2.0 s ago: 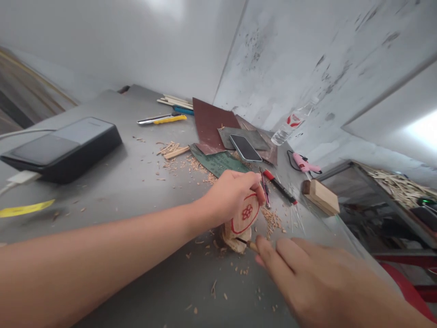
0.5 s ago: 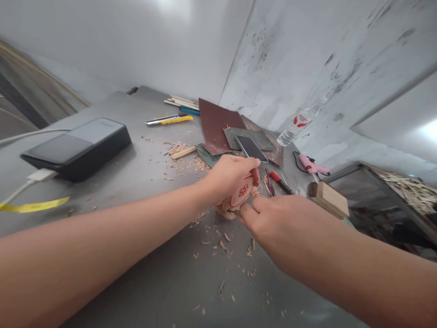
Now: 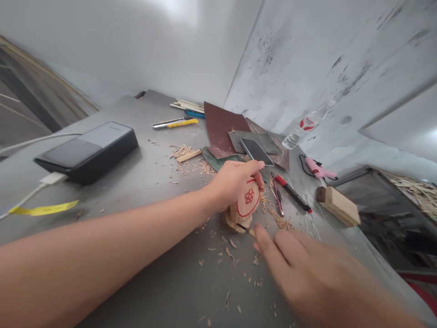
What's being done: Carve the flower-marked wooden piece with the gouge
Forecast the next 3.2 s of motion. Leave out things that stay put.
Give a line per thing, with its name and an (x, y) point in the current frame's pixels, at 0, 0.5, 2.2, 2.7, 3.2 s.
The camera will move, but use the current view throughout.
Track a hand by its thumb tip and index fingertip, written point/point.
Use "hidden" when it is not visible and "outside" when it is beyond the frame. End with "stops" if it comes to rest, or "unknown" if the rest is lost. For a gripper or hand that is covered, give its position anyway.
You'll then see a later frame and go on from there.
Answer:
wooden piece with red flower mark: (244, 206) hidden hidden hidden (238, 213)
wooden-handled carving gouge: (252, 233) (275, 189) (254, 178) (249, 183) (256, 186)
right hand: (280, 251)/(256, 241) (267, 178)/(264, 204) (252, 154)/(248, 167) (239, 163)/(247, 182) (250, 156)/(255, 183)

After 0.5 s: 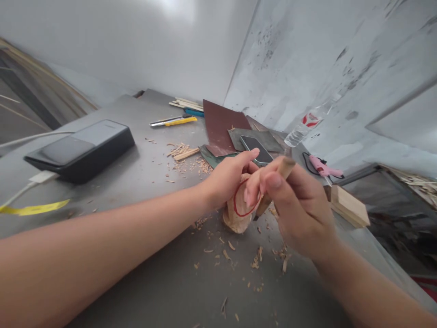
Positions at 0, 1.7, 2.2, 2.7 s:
wooden-handled carving gouge: (274, 185) (253, 175) (247, 180) (255, 183)
right hand: (265, 172)/(262, 202) (250, 148)/(246, 163) (237, 159)/(245, 179) (248, 150)/(254, 179)

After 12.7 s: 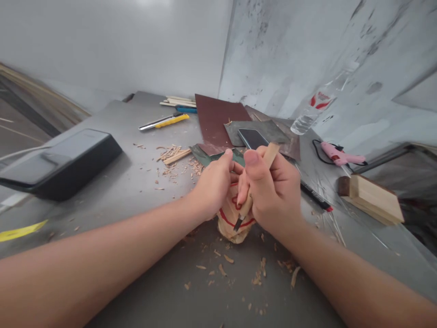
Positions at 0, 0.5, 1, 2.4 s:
wooden-handled carving gouge: (255, 187) (244, 187) (247, 186) (270, 195)
right hand: (244, 150)/(249, 183) (220, 165)/(238, 193) (224, 156)/(240, 191) (240, 204)/(242, 213)

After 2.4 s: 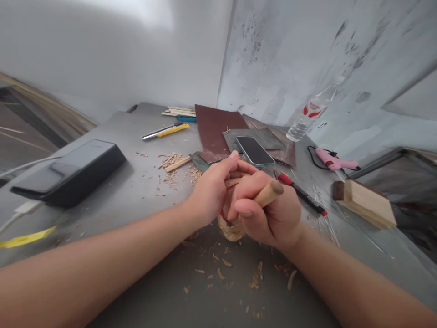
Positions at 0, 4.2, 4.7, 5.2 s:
wooden piece with red flower mark: (231, 224) hidden (230, 225) (237, 184)
wooden-handled carving gouge: (261, 200) (259, 198) (259, 185) (233, 211)
right hand: (234, 208)/(238, 217) (221, 200)/(234, 222) (235, 182)/(238, 202) (203, 202)/(224, 225)

